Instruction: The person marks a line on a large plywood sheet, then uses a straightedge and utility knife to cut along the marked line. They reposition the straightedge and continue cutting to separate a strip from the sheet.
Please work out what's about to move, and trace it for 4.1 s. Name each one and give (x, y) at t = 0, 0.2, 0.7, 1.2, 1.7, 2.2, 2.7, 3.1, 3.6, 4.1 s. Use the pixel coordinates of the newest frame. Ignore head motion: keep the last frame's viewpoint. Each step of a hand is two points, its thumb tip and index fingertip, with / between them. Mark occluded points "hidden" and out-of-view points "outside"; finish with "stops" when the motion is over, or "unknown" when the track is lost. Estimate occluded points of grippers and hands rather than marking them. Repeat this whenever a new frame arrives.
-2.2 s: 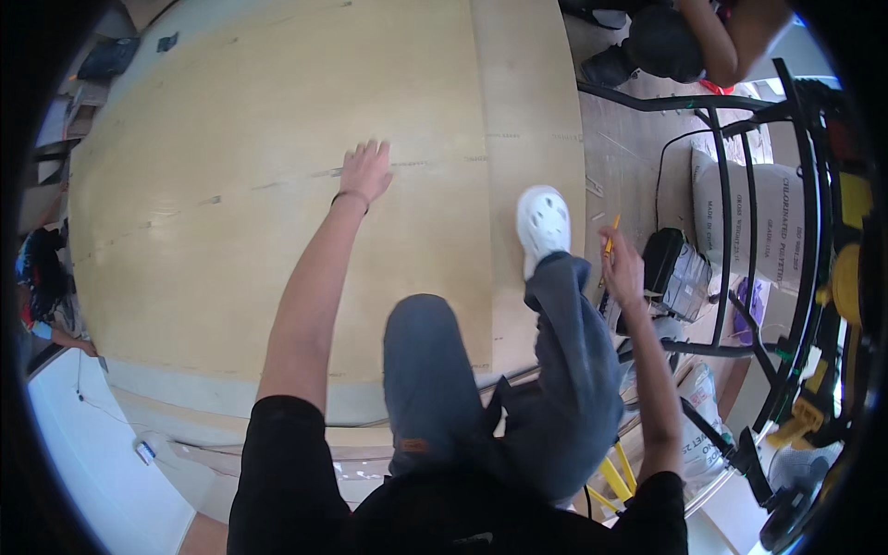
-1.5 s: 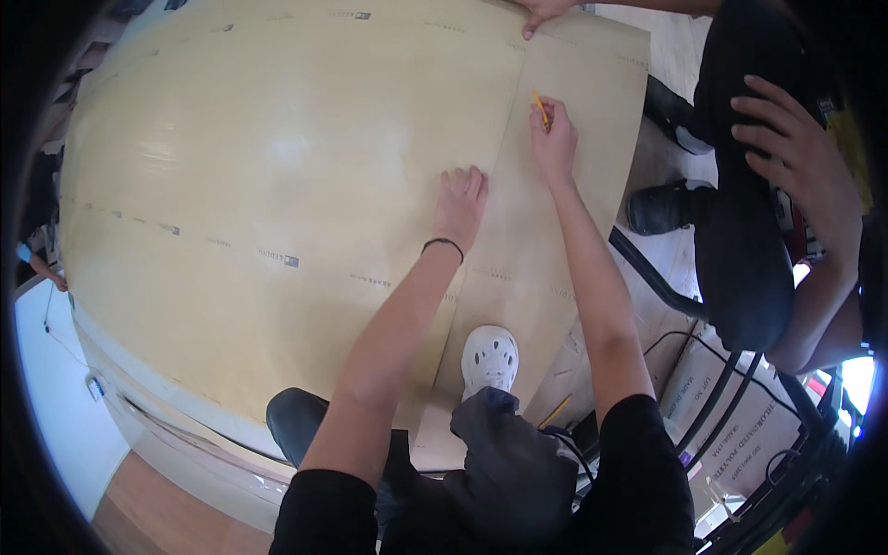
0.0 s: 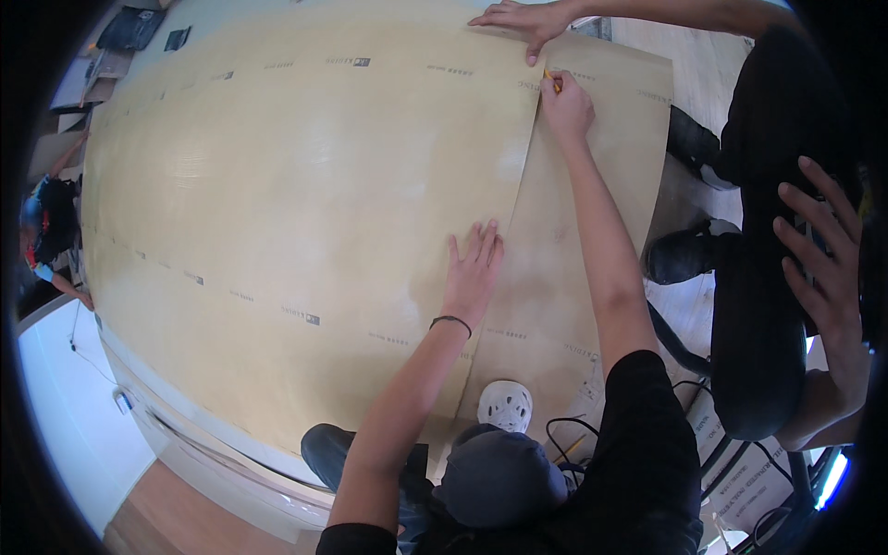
yellow pencil: (555, 83) (563, 72) (570, 51) (570, 49) (577, 56) (571, 56) (535, 186) (494, 316) (487, 341) (475, 395)
left hand: (476, 275)/(496, 236) (475, 274)/(495, 238) (475, 275)/(493, 239) (479, 276)/(496, 240) (478, 276)/(494, 242) (480, 275)/(494, 239) (477, 291)/(495, 233) (473, 284)/(482, 248) (428, 410)/(444, 385) (419, 408)/(450, 379)
right hand: (547, 80)/(553, 77) (554, 68)/(563, 66) (555, 45)/(550, 53) (555, 44)/(553, 52) (573, 50)/(570, 55) (565, 53)/(566, 59) (526, 184)/(531, 182) (485, 314)/(493, 310) (477, 342)/(486, 338) (465, 397)/(474, 395)

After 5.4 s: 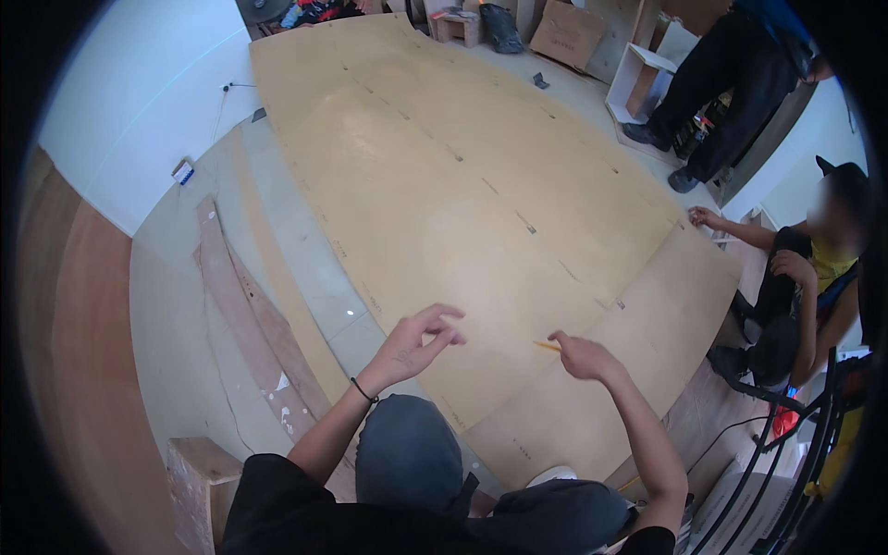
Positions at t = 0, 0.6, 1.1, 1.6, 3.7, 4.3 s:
yellow pencil: (554, 347) (570, 324) (581, 306) (565, 293) (554, 325) (532, 489)
right hand: (564, 353)/(556, 337) (539, 294)/(540, 284) (591, 319)/(588, 316) (580, 306)/(577, 298) (557, 331)/(567, 320) (531, 506)/(539, 499)

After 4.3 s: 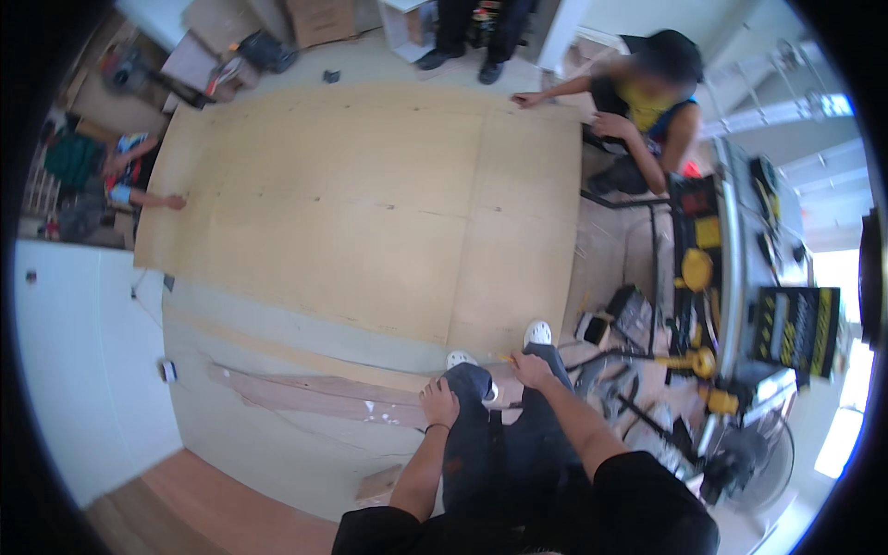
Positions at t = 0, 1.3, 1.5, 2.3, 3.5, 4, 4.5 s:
yellow pencil: (508, 358) (731, 265) (728, 261) hidden hidden hidden hidden
left hand: (453, 389)/(443, 381) (432, 472)/(429, 470) (435, 478)/(431, 475) (448, 489)/(451, 490) (460, 472)/(459, 461) (459, 506)/(459, 499) (447, 514)/(437, 511)
right hand: (512, 366)/(516, 359) (724, 271)/(726, 261) (724, 269)/(730, 259) (746, 252)/(747, 245) (491, 471)/(494, 453) (462, 501)/(466, 488) (449, 507)/(453, 493)

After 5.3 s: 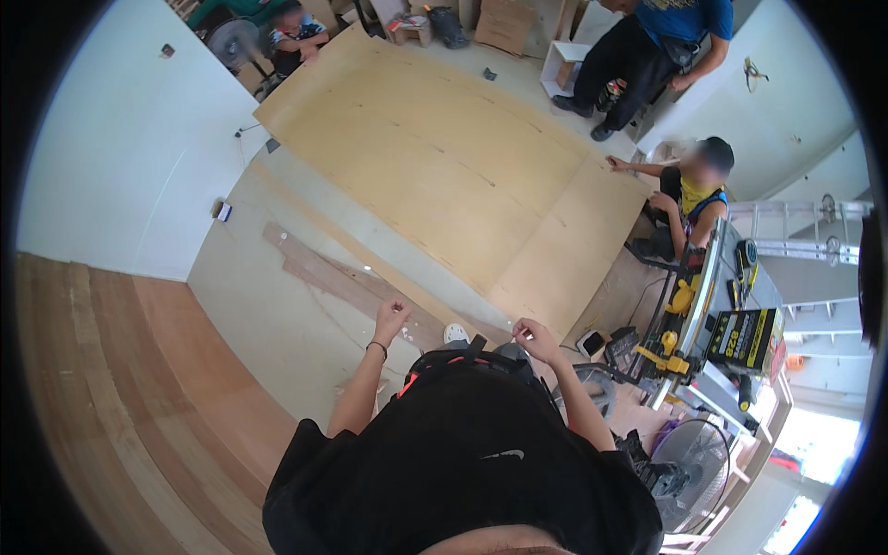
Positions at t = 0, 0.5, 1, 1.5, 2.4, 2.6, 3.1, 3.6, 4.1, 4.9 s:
long plywood strip with white paint stains: (368, 300) (368, 300) (368, 300) (368, 300) (368, 300) (368, 300) (368, 300) (368, 300) (368, 300) (394, 318)
left hand: (409, 307)/(408, 310) (417, 346)/(410, 346) (405, 351)/(399, 350) (407, 351)/(404, 348) (433, 446)/(435, 445) (417, 441)/(416, 439) (307, 347)/(308, 343) (332, 362)/(332, 349) (330, 381)/(323, 355) (321, 384)/(314, 359)
right hand: (514, 334)/(513, 333) (507, 337)/(508, 339) (533, 338)/(529, 329) (529, 354)/(528, 350) (560, 340)/(556, 334) (532, 333)/(531, 326) (472, 403)/(476, 409) (422, 343)/(435, 341) (415, 350)/(422, 340) (409, 331)/(416, 336)

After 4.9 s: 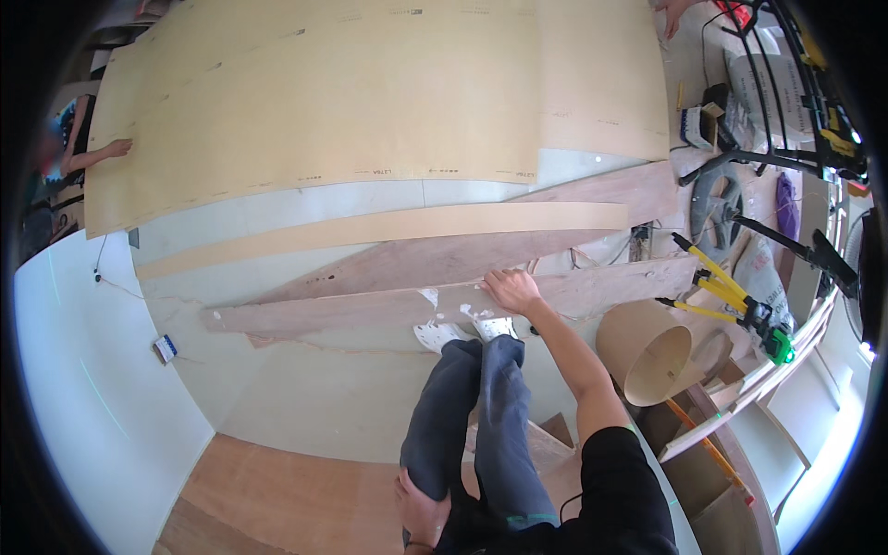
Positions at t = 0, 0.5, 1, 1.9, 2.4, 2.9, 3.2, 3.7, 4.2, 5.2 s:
long plywood strip with white paint stains: (451, 302) outside hidden outside (381, 256) (335, 242) (338, 239) (355, 286) (282, 269) (259, 239)
plain reddish plywood strip: (465, 250) (465, 250) (465, 250) (465, 250) (465, 250) (491, 234) (497, 215) (445, 224) stops
narrow tan laminate strip: (416, 222) (416, 222) (416, 222) (416, 222) (416, 222) (416, 222) (416, 222) (416, 222) (416, 185) (432, 296)
left hand: (445, 488)/(403, 470) (428, 477)/(413, 461) (390, 449)/(389, 443) (420, 478)/(399, 475) (278, 381)/(286, 386) (265, 381)/(268, 388) (260, 374)/(271, 381) (271, 380)/(287, 385) (251, 381)/(258, 382) (247, 386)/(251, 386)
right hand: (481, 288)/(494, 285) (555, 437)/(574, 426) outside/(682, 536) outside/(587, 535) (524, 295)/(519, 299) (507, 231)/(495, 246) (539, 208)/(532, 223) (528, 178)/(562, 160) (558, 154)/(564, 151) (472, 259)/(480, 260)

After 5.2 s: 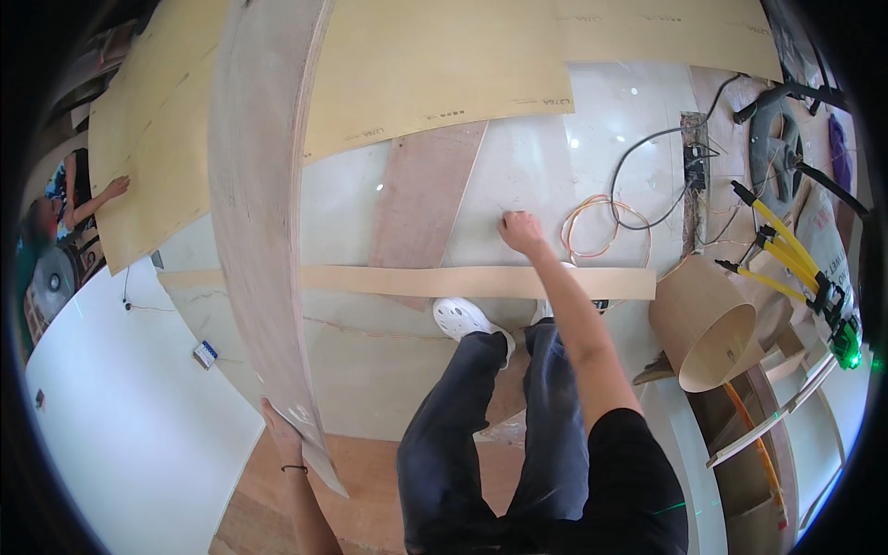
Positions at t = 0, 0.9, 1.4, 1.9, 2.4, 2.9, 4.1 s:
long plywood strip with white paint stains: (257, 243) (181, 236) (255, 147) (355, 103) (452, 169) (425, 213) (611, 79)
plain reddish plywood strip: (430, 187) (620, 131) (651, 136) (657, 143) stops
left hand: (259, 400)/(269, 396) (244, 391)/(252, 383) (259, 326)/(266, 317) (295, 199)/(301, 205) (281, 209)/(270, 205) (359, 148)/(314, 171) (596, 71)/(572, 70)
right hand: (495, 227)/(506, 227) (645, 177)/(659, 178) (670, 173)/(694, 172) (587, 231)/(660, 188) (528, 201)/(515, 113) (556, 276)/(570, 190) (590, 178)/(630, 155)

